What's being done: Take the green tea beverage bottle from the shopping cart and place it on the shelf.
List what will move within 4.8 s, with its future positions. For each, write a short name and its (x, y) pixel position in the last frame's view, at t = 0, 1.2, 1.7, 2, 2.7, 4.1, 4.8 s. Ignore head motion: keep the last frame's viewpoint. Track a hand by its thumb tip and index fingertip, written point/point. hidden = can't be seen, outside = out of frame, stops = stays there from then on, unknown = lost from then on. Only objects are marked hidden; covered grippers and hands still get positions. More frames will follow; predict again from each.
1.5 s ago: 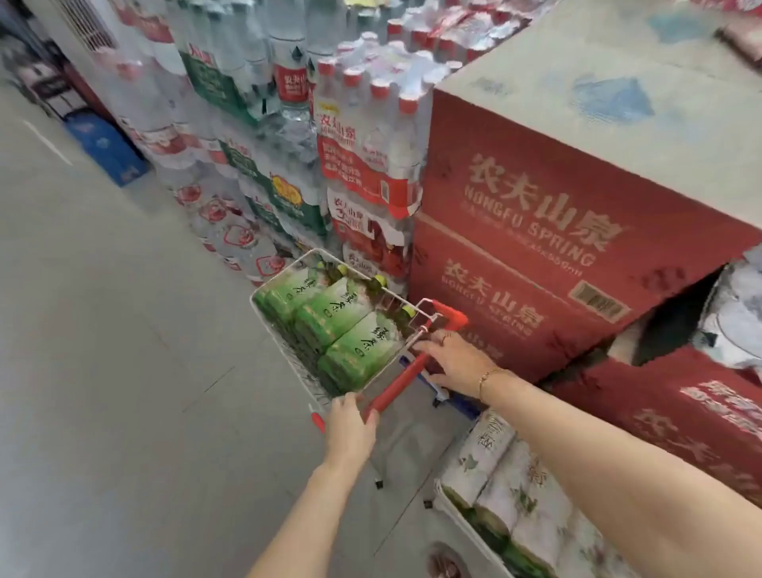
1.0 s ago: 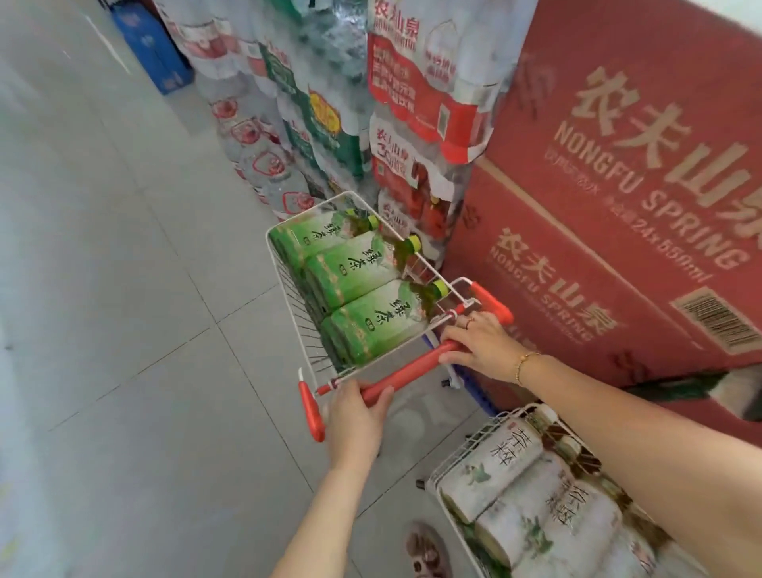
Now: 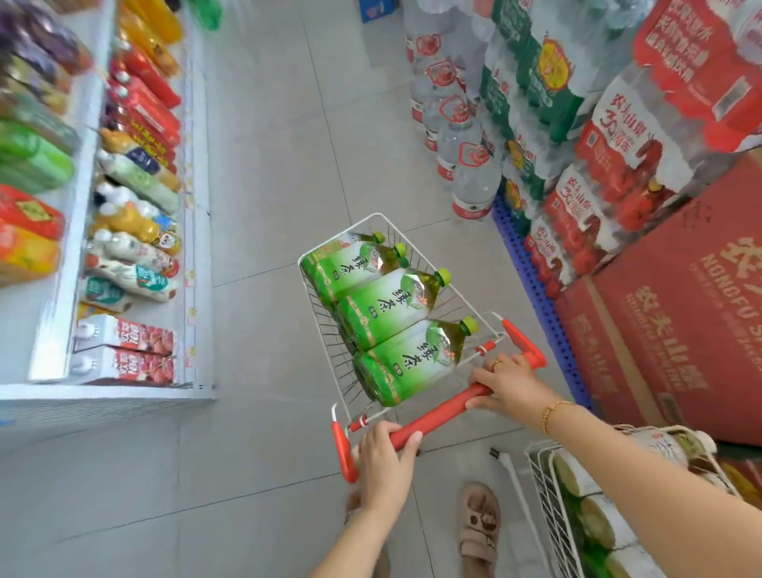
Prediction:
small white wire shopping cart with red handle: (399, 334) (184, 194) (158, 109) (158, 75) outside outside outside
green tea bottle with lime cap: (411, 360) (411, 360) (411, 360) (411, 360) (411, 360) outside outside
green tea bottle with lime cap: (388, 306) (388, 306) (388, 306) (388, 306) (388, 306) outside outside
left hand: (420, 431)/(403, 434) (166, 246)/(156, 244) (144, 145)/(133, 140) (143, 105)/(132, 100) (161, 14)/(157, 18) outside outside
right hand: (462, 401)/(469, 385) (197, 223)/(221, 223) (171, 127)/(195, 130) (169, 88)/(191, 93) (185, 4)/(203, 11) outside outside

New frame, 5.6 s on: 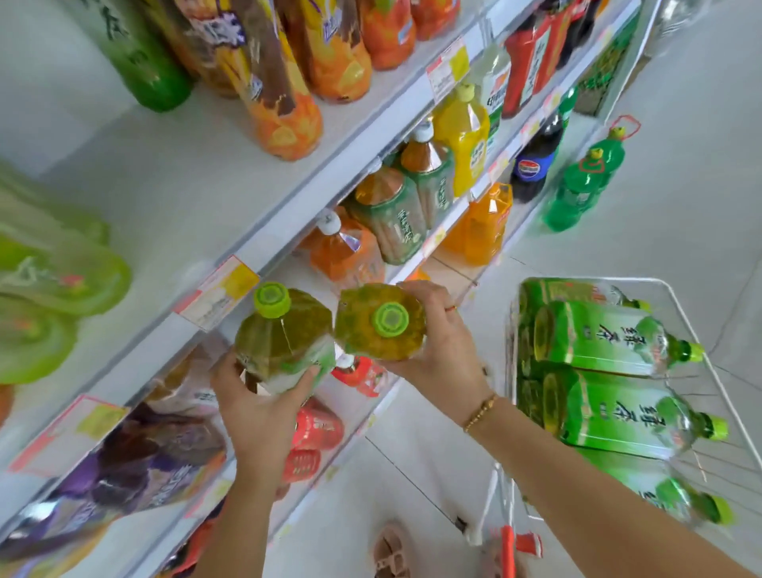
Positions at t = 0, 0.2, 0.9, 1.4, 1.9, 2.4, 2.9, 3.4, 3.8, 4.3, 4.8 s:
green tea bottle with lime cap: (381, 322) (340, 322) (279, 300) (275, 289) (266, 270) (252, 255) (256, 280) stops
green tea bottle with lime cap: (286, 340) (264, 345) (248, 336) (245, 333) (253, 307) (242, 279) (224, 297) (197, 278) (192, 275) (182, 263) (181, 266)
left hand: (318, 365)/(259, 345) (295, 363)/(227, 351) (279, 346)/(226, 363) (285, 349)/(228, 363) (279, 345)/(228, 346) (266, 335)/(224, 336) (302, 371)/(291, 361) (301, 375)/(286, 356) (301, 375)/(285, 357) (301, 380)/(287, 356) (297, 373)/(282, 356)
right hand: (367, 355)/(395, 286) (323, 351)/(348, 288) (282, 312)/(280, 254) (296, 305)/(310, 270) (305, 307)/(273, 284) (290, 310)/(272, 271) (269, 337)/(218, 309) (251, 299)/(185, 296) (253, 298)/(200, 295) (243, 300)/(190, 287) (245, 305)/(207, 298)

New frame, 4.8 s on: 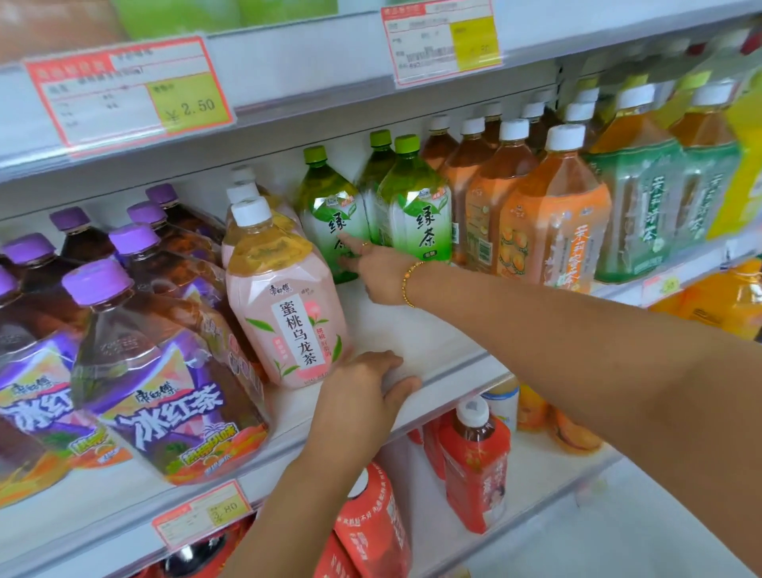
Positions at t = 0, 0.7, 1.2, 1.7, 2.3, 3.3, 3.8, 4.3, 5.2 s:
green tea bottle with lime cap: (331, 218) hidden hidden hidden hidden hidden hidden (303, 204) (303, 204)
green tea bottle with lime cap: hidden hidden outside outside hidden outside outside outside (380, 278)
left hand: (418, 369)/(403, 342) outside unknown
right hand: (378, 276)/(341, 255) outside unknown

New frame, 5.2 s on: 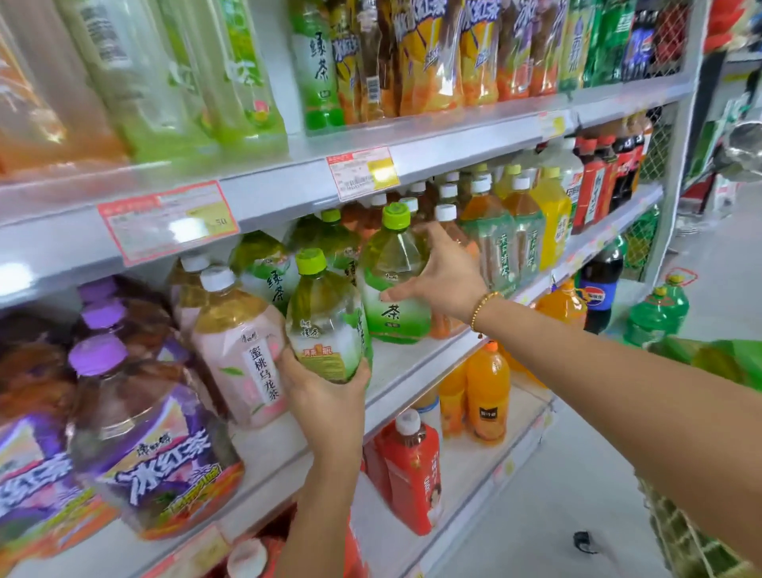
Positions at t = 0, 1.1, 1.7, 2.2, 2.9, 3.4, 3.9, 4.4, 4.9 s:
green tea bottle with lime cap: (395, 280) (363, 272) (363, 272) (363, 272) (365, 281) (387, 298) stops
green tea bottle with lime cap: (327, 322) (333, 326) (308, 309) (293, 294) (280, 280) stops
green tea bottle with lime cap: hidden hidden hidden hidden hidden hidden outside outside (736, 296)
left hand: (366, 360)/(294, 332) (358, 367)/(292, 337) (306, 397)/(266, 366) (310, 402)/(282, 362) (384, 307)/(340, 290) (497, 315)/(478, 315) outside outside (758, 324)/(721, 293)
right hand: (378, 297)/(412, 234) (318, 340)/(339, 269) (293, 334)/(332, 270) (319, 345)/(294, 302) (397, 303)/(397, 301) (655, 357)/(674, 358) outside outside outside

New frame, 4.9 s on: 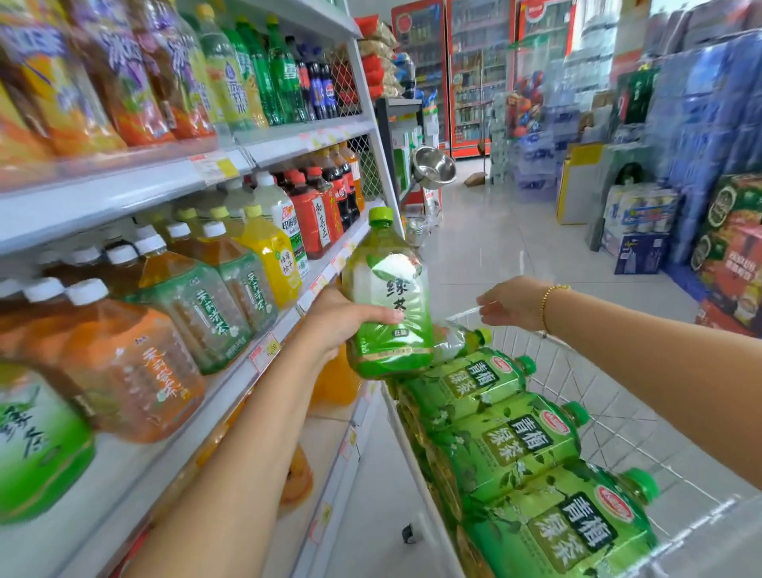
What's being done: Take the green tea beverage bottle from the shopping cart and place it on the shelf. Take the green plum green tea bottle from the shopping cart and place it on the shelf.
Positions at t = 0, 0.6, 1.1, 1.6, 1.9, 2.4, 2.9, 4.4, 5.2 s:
green tea bottle with lime cap: (387, 300) (345, 357) (340, 351) (322, 365) (274, 358) outside outside outside outside
green tea bottle with lime cap: (446, 343) (421, 348) (425, 336) (404, 351) (397, 358) (120, 357) outside (18, 431) (47, 439)
left hand: (404, 319)/(385, 298) (361, 376)/(346, 355) (358, 367)/(342, 347) (343, 376)/(316, 362) (301, 381)/(240, 349) (12, 498)/outside outside outside (55, 497)/(58, 516)
right hand: (475, 297)/(476, 298) (462, 332)/(469, 328) (457, 301)/(453, 290) (418, 376)/(409, 316) (413, 380)/(396, 317) (118, 405)/(127, 276) outside (104, 467)/(31, 475) (199, 463)/(205, 443)

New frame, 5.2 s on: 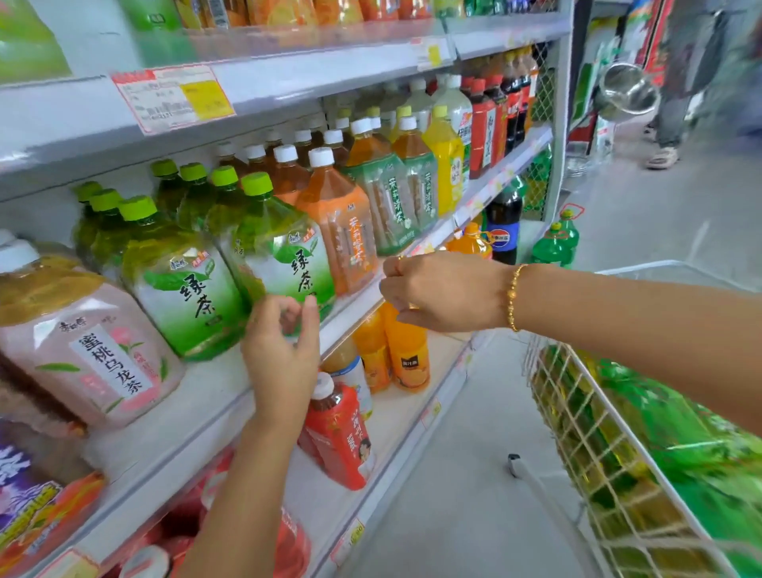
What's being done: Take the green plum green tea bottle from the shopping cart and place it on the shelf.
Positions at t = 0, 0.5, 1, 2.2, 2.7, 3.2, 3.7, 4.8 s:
small white wire shopping cart with red handle: (649, 429) (649, 429) outside outside hidden hidden hidden hidden
left hand: (308, 298)/(303, 314) (618, 279)/(587, 272) outside unknown
right hand: (398, 309)/(401, 297) (634, 306)/(614, 284) outside unknown

